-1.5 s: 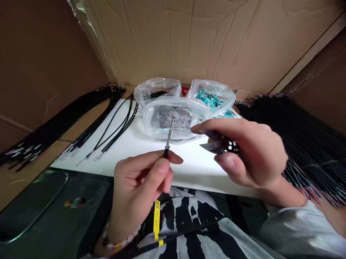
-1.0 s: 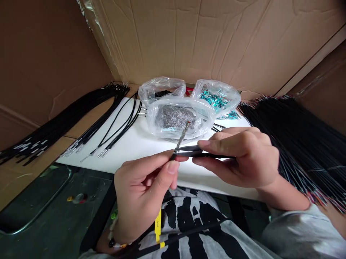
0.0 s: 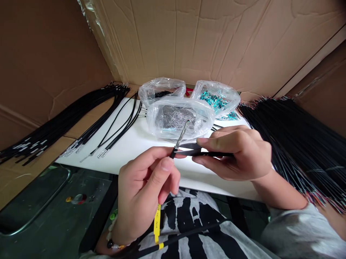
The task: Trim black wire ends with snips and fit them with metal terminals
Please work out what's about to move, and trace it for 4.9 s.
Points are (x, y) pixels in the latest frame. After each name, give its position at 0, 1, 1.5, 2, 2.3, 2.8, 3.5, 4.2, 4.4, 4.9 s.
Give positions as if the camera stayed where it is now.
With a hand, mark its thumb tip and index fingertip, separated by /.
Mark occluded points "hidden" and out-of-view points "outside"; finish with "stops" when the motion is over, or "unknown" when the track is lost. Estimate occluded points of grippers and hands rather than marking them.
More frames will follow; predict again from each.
black cable with stripped ends: (172, 155) (172, 155) (172, 154) (172, 154) (172, 159) (171, 160) (174, 162) stops
left hand: (168, 155)/(176, 178) (171, 158)/(177, 175) (172, 157)/(176, 161) (167, 154)/(172, 185) (170, 161)/(176, 194) (166, 162)/(177, 190) (169, 163)/(191, 177) (172, 161)/(190, 173) (168, 161)/(186, 169) (171, 157)/(181, 188)
right hand: (193, 153)/(198, 154) (197, 154)/(203, 161) (195, 152)/(201, 160) (194, 152)/(201, 159) (198, 155)/(201, 162) (196, 156)/(200, 165) (196, 155)/(201, 162) stops

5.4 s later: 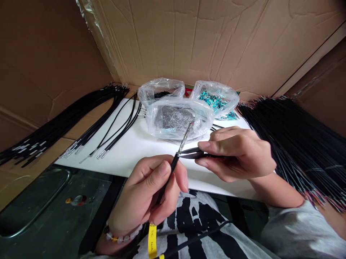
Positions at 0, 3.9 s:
black thread snips: (202, 153) (228, 158)
black cable with stripped ends: (174, 164) (175, 176)
left hand: (172, 159)/(179, 197) (160, 172)/(176, 220)
right hand: (195, 158)/(202, 166) (214, 168)/(218, 166)

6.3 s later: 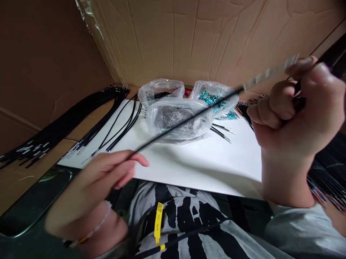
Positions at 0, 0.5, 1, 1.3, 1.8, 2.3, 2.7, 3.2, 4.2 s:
black thread snips: (298, 97) (190, 157) (194, 135) (196, 137) (214, 136) (202, 153) (191, 166) (202, 130) (209, 117)
black cable with stripped ends: hidden (92, 176) (148, 193) (145, 192) (143, 193) (138, 205) (142, 213) (144, 212) (141, 202)
right hand: (292, 65)/(289, 83) (181, 165)/(156, 156) (176, 143)/(162, 134) (181, 141)/(166, 132) (191, 139)/(183, 102) (192, 144)/(176, 139) (191, 150)/(177, 157) (177, 144)/(180, 145) (188, 128)/(192, 126)

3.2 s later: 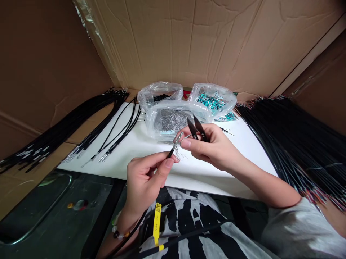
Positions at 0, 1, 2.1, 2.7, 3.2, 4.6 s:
black thread snips: (199, 132) (205, 120) (200, 162) (212, 131) (207, 137) (197, 115)
black cable with stripped ends: (143, 214) (139, 204) (144, 220) (142, 228) (141, 230) (126, 180)
left hand: (170, 159)/(179, 164) (168, 156)/(178, 162) (177, 154)/(174, 177) (171, 153)/(179, 149) (171, 149)/(181, 153) (177, 119)/(182, 122)
right hand: (175, 147)/(178, 147) (184, 131)/(190, 129) (183, 150)/(178, 149) (186, 132)/(183, 136) (183, 138)/(186, 143) (187, 115)/(187, 117)

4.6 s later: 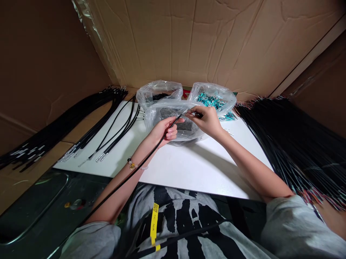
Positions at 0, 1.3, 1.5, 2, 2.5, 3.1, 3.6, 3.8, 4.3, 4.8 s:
black thread snips: (197, 114) (187, 119) stops
black cable with stripped ends: (124, 180) (122, 188) (122, 188) (122, 189) (121, 192) stops
right hand: (187, 115)/(186, 117) (182, 121)/(190, 126) (181, 120)/(188, 126) (181, 120)/(191, 125) (181, 121)/(192, 126) (182, 121)/(191, 126) (183, 121)/(190, 125) (183, 121)/(189, 126) (182, 121)/(186, 126) (182, 122)/(187, 128)

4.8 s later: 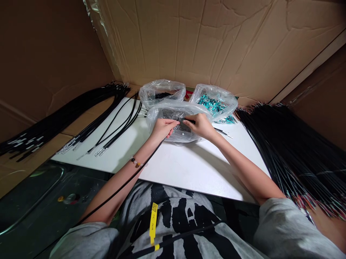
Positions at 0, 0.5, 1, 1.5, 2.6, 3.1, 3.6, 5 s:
right hand: (183, 122)/(187, 128) (183, 120)/(189, 128) (183, 120)/(189, 127) (184, 121)/(188, 128) (183, 120)/(193, 126) (183, 119)/(191, 126) (185, 114)/(191, 126) (183, 116)/(188, 127)

